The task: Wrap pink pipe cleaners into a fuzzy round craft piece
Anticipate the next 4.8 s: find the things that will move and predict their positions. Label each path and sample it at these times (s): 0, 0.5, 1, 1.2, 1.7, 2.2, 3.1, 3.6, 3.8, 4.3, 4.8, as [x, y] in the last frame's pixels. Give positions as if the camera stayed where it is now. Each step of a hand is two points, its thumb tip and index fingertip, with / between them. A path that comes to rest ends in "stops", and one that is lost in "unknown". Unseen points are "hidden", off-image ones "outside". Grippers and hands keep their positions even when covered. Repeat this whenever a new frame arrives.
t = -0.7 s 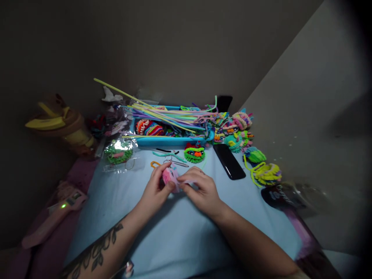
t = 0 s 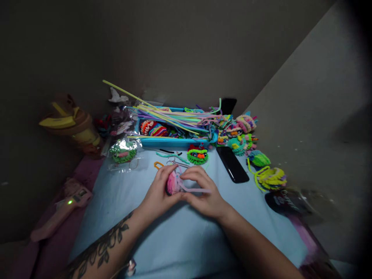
pink and lilac pipe cleaner craft piece: [174, 182] [175, 184] [177, 186] [175, 185] [176, 181] [174, 176] [181, 167] [183, 167] [183, 165] [181, 165] [178, 165]
left hand: [185, 193]/[178, 166] [186, 197]/[179, 166] [187, 200]/[182, 166] [186, 198]/[180, 164] [185, 194]/[180, 166] [178, 186]/[174, 176] [171, 178]/[171, 179] [170, 178]/[171, 177] [174, 179]/[172, 174] stops
right hand: [182, 194]/[180, 181] [182, 184]/[179, 178] [181, 183]/[178, 180] [180, 186]/[176, 180] [185, 179]/[182, 179] [179, 182]/[177, 184] [183, 183]/[178, 180] [182, 183]/[176, 180] [183, 180]/[178, 177] [182, 181]/[176, 178] [179, 181]/[174, 177]

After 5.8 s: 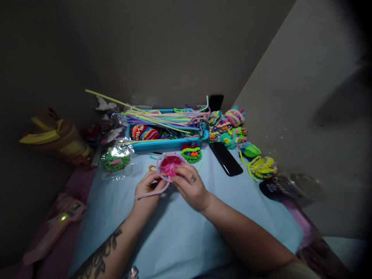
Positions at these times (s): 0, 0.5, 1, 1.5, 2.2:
pink and lilac pipe cleaner craft piece: [170, 167] [170, 167] [172, 166] [174, 167] [166, 173]
left hand: [167, 180]/[167, 176] [166, 179]/[167, 177] [168, 181]/[167, 177] [164, 177]/[164, 179] [163, 172]/[165, 170]

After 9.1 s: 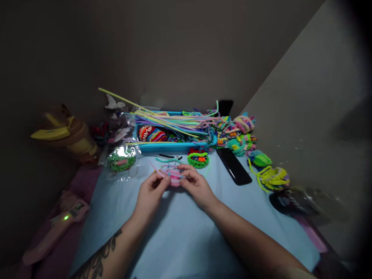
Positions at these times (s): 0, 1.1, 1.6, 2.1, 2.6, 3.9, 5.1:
pink and lilac pipe cleaner craft piece: [174, 177] [174, 177] [177, 182] [175, 177] [171, 180] [175, 187] [176, 186]
left hand: [170, 177]/[168, 183] [166, 173]/[166, 176] [173, 181]/[174, 189] [180, 185]/[170, 168] [179, 187]/[170, 170] [180, 194]/[178, 174] [180, 189]/[175, 173]
right hand: [179, 180]/[180, 182] [189, 179]/[189, 171] [177, 188]/[177, 188] [180, 184]/[182, 186] [174, 192]/[174, 193] [191, 190]/[182, 187] [185, 181]/[184, 178]

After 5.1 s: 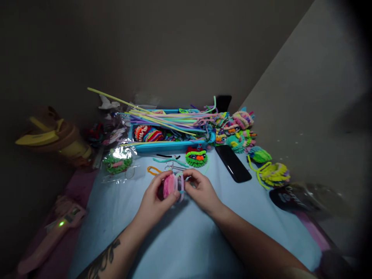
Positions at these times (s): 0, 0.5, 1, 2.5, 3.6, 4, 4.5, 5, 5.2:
pink and lilac pipe cleaner craft piece: [173, 187] [166, 182] [177, 191] [176, 189] [164, 182] [164, 181] [172, 184] stops
left hand: [177, 190]/[172, 173] [165, 179]/[163, 170] [175, 185]/[177, 174] [180, 189]/[175, 176] [168, 180]/[161, 171] [167, 179]/[161, 168] [175, 186]/[170, 172] [180, 196]/[174, 174] [182, 196]/[172, 174]
right hand: [182, 182]/[181, 178] [182, 187]/[177, 189] [178, 187]/[176, 188] [179, 184]/[183, 185] [181, 200]/[172, 201] [187, 202]/[181, 197] [181, 190]/[176, 183] [181, 188]/[181, 190] [180, 189]/[181, 188]

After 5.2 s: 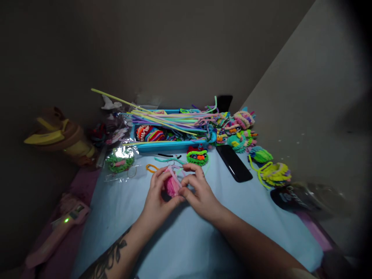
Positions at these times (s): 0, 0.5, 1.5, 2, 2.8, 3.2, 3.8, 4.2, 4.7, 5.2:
pink and lilac pipe cleaner craft piece: [173, 184] [174, 179] [175, 188] [176, 187] [177, 183] [175, 183] [177, 185] [176, 183] [180, 183] [180, 188]
left hand: [183, 195]/[174, 173] [178, 190]/[171, 172] [172, 181]/[170, 189] [171, 181]/[171, 188] [177, 185]/[177, 184] [179, 192]/[178, 188] [180, 194]/[178, 192] [178, 187]/[176, 184] [171, 183]/[170, 182] [168, 181]/[168, 186]
right hand: [181, 188]/[182, 186] [178, 186]/[179, 188] [178, 193]/[181, 194] [179, 188]/[181, 190] [179, 187]/[181, 188] [179, 191]/[181, 189] [182, 196]/[181, 191] [182, 184]/[183, 187] [184, 180]/[186, 186] [182, 185]/[186, 189]

